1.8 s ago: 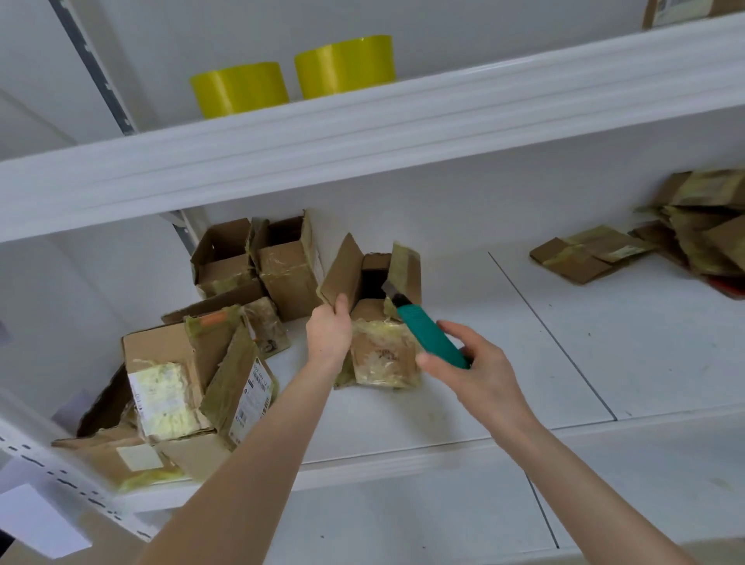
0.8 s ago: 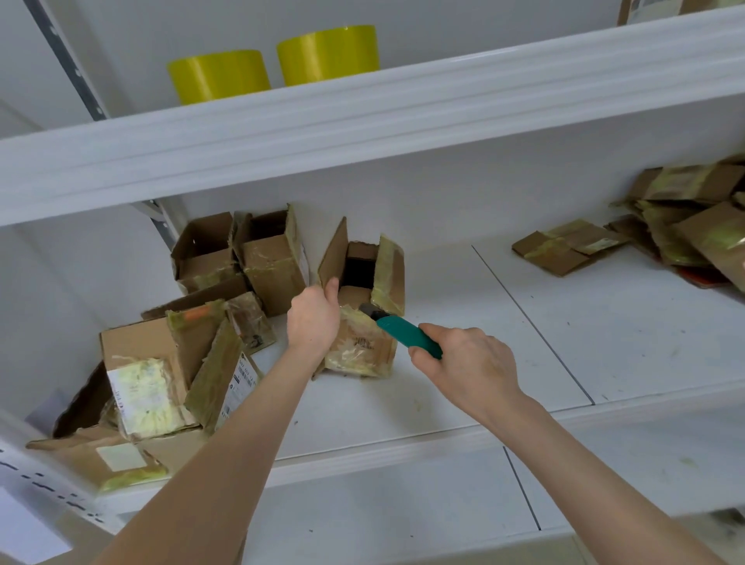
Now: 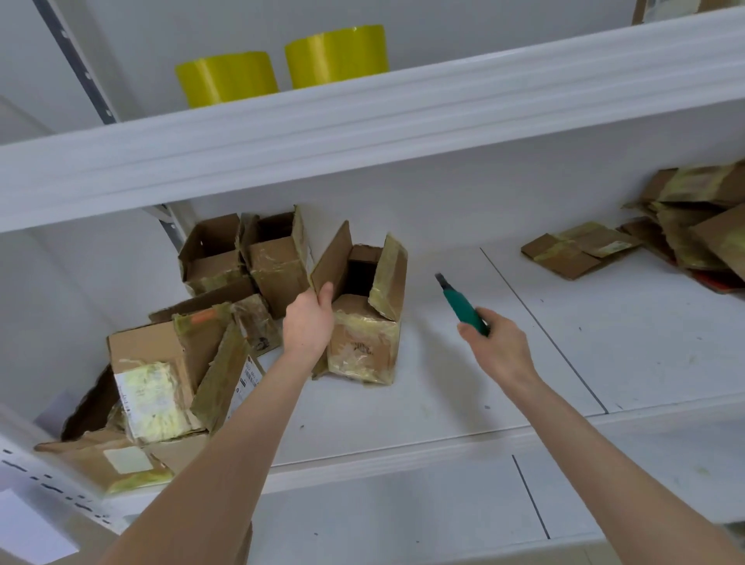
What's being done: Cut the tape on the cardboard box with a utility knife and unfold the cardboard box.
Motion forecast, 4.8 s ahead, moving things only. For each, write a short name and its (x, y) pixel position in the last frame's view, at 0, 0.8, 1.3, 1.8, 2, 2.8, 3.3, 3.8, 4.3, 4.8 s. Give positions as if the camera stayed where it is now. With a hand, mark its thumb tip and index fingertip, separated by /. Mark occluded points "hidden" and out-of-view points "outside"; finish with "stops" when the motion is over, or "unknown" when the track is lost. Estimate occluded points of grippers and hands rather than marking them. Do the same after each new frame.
green utility knife: (463, 309) (478, 324) (487, 332) stops
taped cardboard box with white label: (363, 309) (391, 306) (394, 347) (379, 323) (387, 333) (377, 330) (386, 318) (377, 300) (393, 363) (382, 366)
left hand: (325, 281)/(324, 307) (329, 286)/(333, 312) (346, 314)/(349, 327) (333, 339)/(295, 295) (308, 354)/(326, 337) (301, 286)/(313, 296) (346, 318)/(309, 286) (325, 295)/(311, 276) (358, 372)/(369, 365) (392, 369)/(375, 335)
right hand: (462, 323)/(463, 324) (439, 328)/(470, 308) (413, 319)/(441, 307) (434, 313)/(428, 318) (464, 340)/(444, 322) (448, 281)/(434, 294) (402, 297)/(422, 284) (421, 282)/(427, 282) (442, 339)/(447, 337) (456, 326)/(465, 318)

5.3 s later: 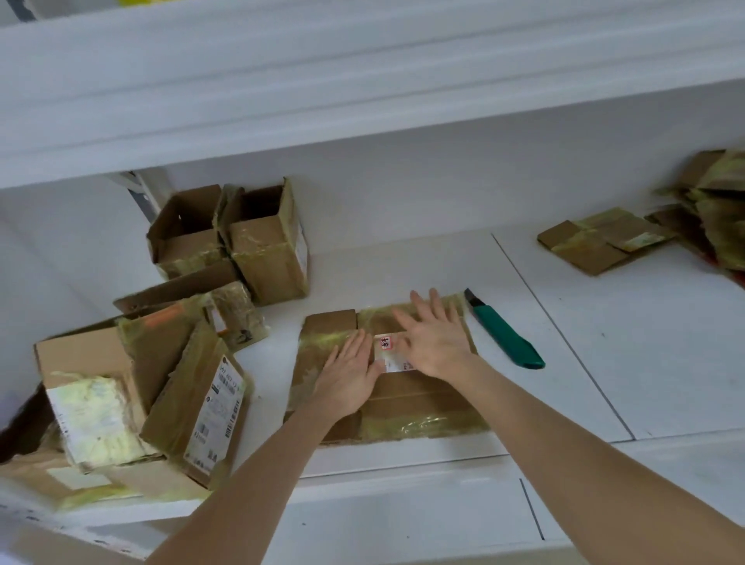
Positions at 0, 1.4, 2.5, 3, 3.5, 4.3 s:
taped cardboard box with white label: (387, 370) (377, 367) (546, 270) outside outside (647, 235)
left hand: (383, 358)/(369, 325) (373, 369)/(352, 333) (425, 274)/(398, 292) (611, 222)/(573, 225) (621, 257)/(583, 232) (353, 320)/(338, 278)
right hand: (392, 331)/(392, 300) (380, 370)/(386, 334) (592, 258)/(593, 248) (700, 256)/(706, 217) (679, 258)/(672, 211) (352, 323)/(354, 287)

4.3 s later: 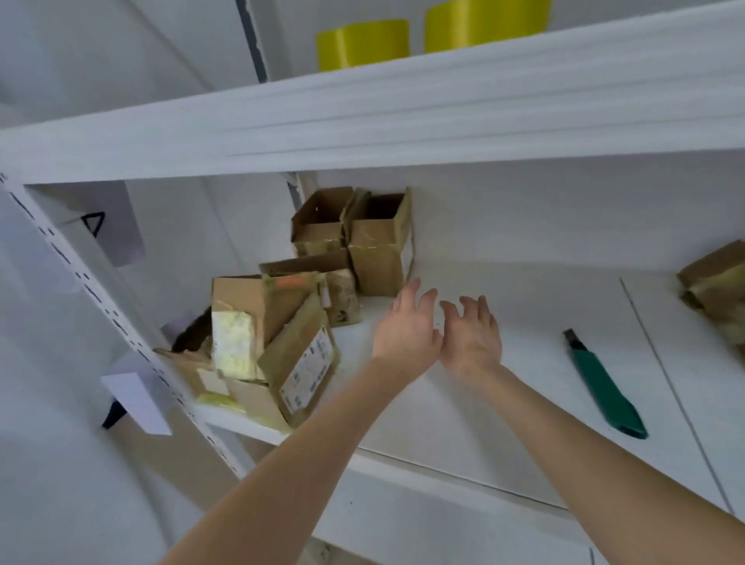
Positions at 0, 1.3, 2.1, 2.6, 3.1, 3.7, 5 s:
green utility knife: (605, 389) (605, 389) (584, 364) (548, 375) (491, 349) (502, 385) (519, 401)
small cardboard box with orange mark: (258, 323) (398, 318) (487, 351) (481, 350) (422, 334) (429, 323) (437, 303)
left hand: (435, 326)/(430, 284) (379, 268)/(352, 264) (493, 355)/(493, 318) (451, 358)/(430, 319) (403, 368)/(404, 291) (410, 347)/(420, 288) (437, 338)/(415, 279)
right hand: (434, 329)/(444, 297) (451, 308)/(451, 321) (569, 385)/(592, 364) (546, 382)/(536, 377) (477, 345)/(473, 339) (494, 373)/(498, 355) (512, 382)/(510, 382)

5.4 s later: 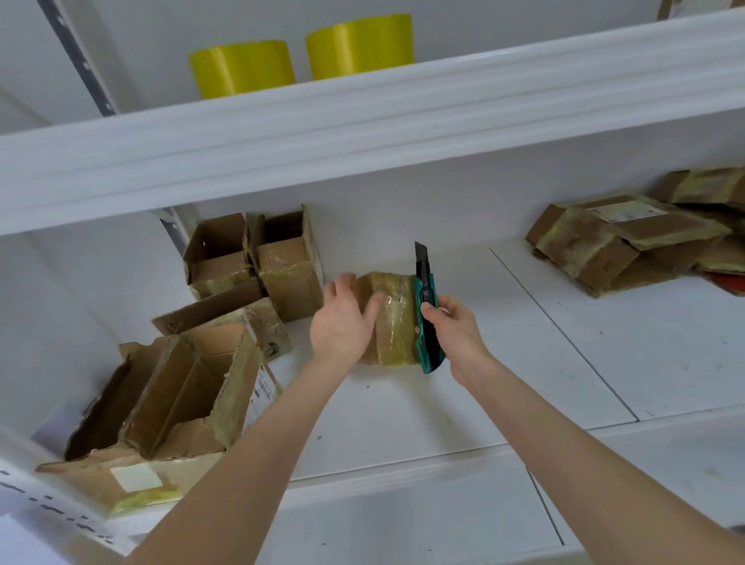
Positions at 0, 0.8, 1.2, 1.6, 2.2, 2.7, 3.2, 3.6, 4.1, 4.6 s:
green utility knife: (426, 312) (431, 322) (426, 336) (426, 335) (435, 341) (442, 359) (423, 336) (408, 318) (457, 338) (458, 354)
small cardboard box with orange mark: (384, 318) (391, 316) (391, 320) (395, 321) (397, 319) (395, 316) (374, 312) (363, 327) (374, 322) (376, 325)
left hand: (380, 290)/(351, 274) (375, 293)/(366, 273) (379, 293)/(369, 277) (383, 293)/(374, 279) (384, 291)/(374, 278) (376, 286)/(364, 276) (354, 289)/(332, 282) (363, 335)/(319, 294) (388, 340)/(370, 281) (386, 349)/(370, 290)
right hand: (422, 303)/(419, 300) (431, 327)/(423, 300) (429, 336)/(421, 317) (431, 335)/(422, 314) (436, 337)/(424, 315) (445, 356)/(431, 333) (415, 332)/(412, 331) (407, 311)/(404, 313) (450, 326)/(450, 317) (447, 341)/(441, 322)

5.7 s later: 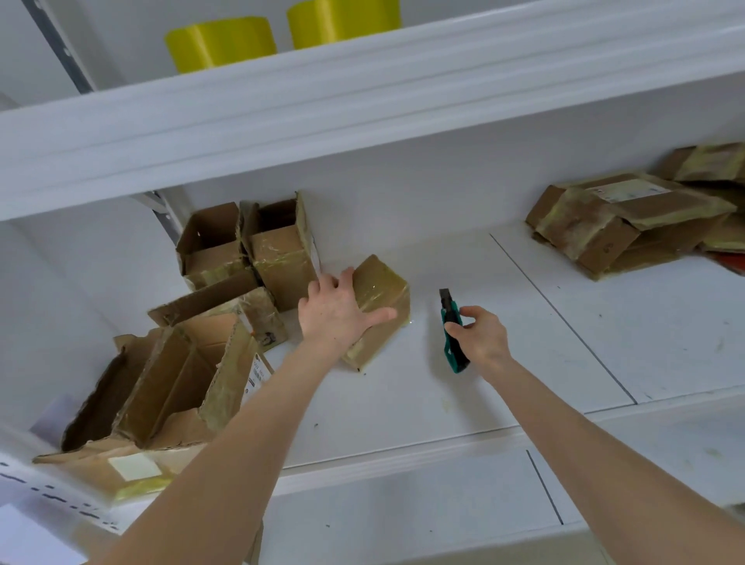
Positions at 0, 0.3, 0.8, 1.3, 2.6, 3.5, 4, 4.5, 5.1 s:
green utility knife: (453, 332) (463, 307) (469, 316) stops
small cardboard box with orange mark: (372, 310) (375, 314) (392, 317) (374, 315) (385, 323) (411, 326) (390, 359) (400, 377) (393, 381)
left hand: (392, 308)/(345, 265) (374, 296)/(347, 270) (401, 311)/(374, 277) (355, 286)/(349, 302) (375, 334)/(313, 307) (350, 327)/(326, 315) (356, 352)/(327, 334) (395, 351)/(378, 325) (391, 353)/(376, 326)
right hand: (450, 323)/(461, 308) (453, 304)/(460, 302) (407, 316)/(403, 327) (401, 311)/(400, 324) (437, 316)/(428, 319) (432, 331)/(434, 316) (416, 353)/(449, 346) (402, 333)/(402, 307) (393, 344)/(397, 319)

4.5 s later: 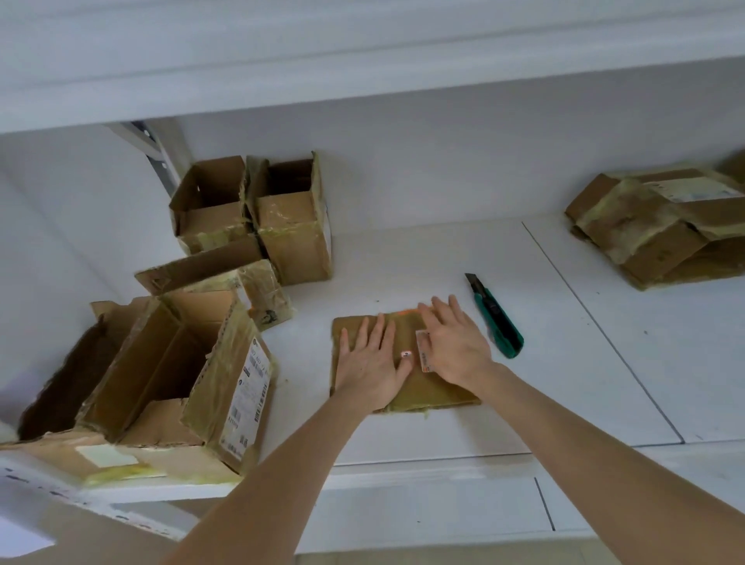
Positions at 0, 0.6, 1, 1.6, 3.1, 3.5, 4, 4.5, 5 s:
small cardboard box with orange mark: (402, 361) (394, 365) (386, 354) (395, 346) (618, 210) (615, 193) (633, 179) (633, 179) hidden
left hand: (409, 348)/(391, 315) (404, 349)/(389, 316) (403, 369)/(388, 333) (395, 361)/(385, 329) outside outside (680, 271)/(653, 226) (440, 336)/(419, 283) (205, 281)/(186, 245)
right hand: (419, 328)/(421, 298) (407, 338)/(413, 310) (407, 355)/(413, 325) (421, 361)/(437, 322) outside outside (714, 263)/(695, 215) (443, 333)/(436, 278) (250, 287)/(267, 265)

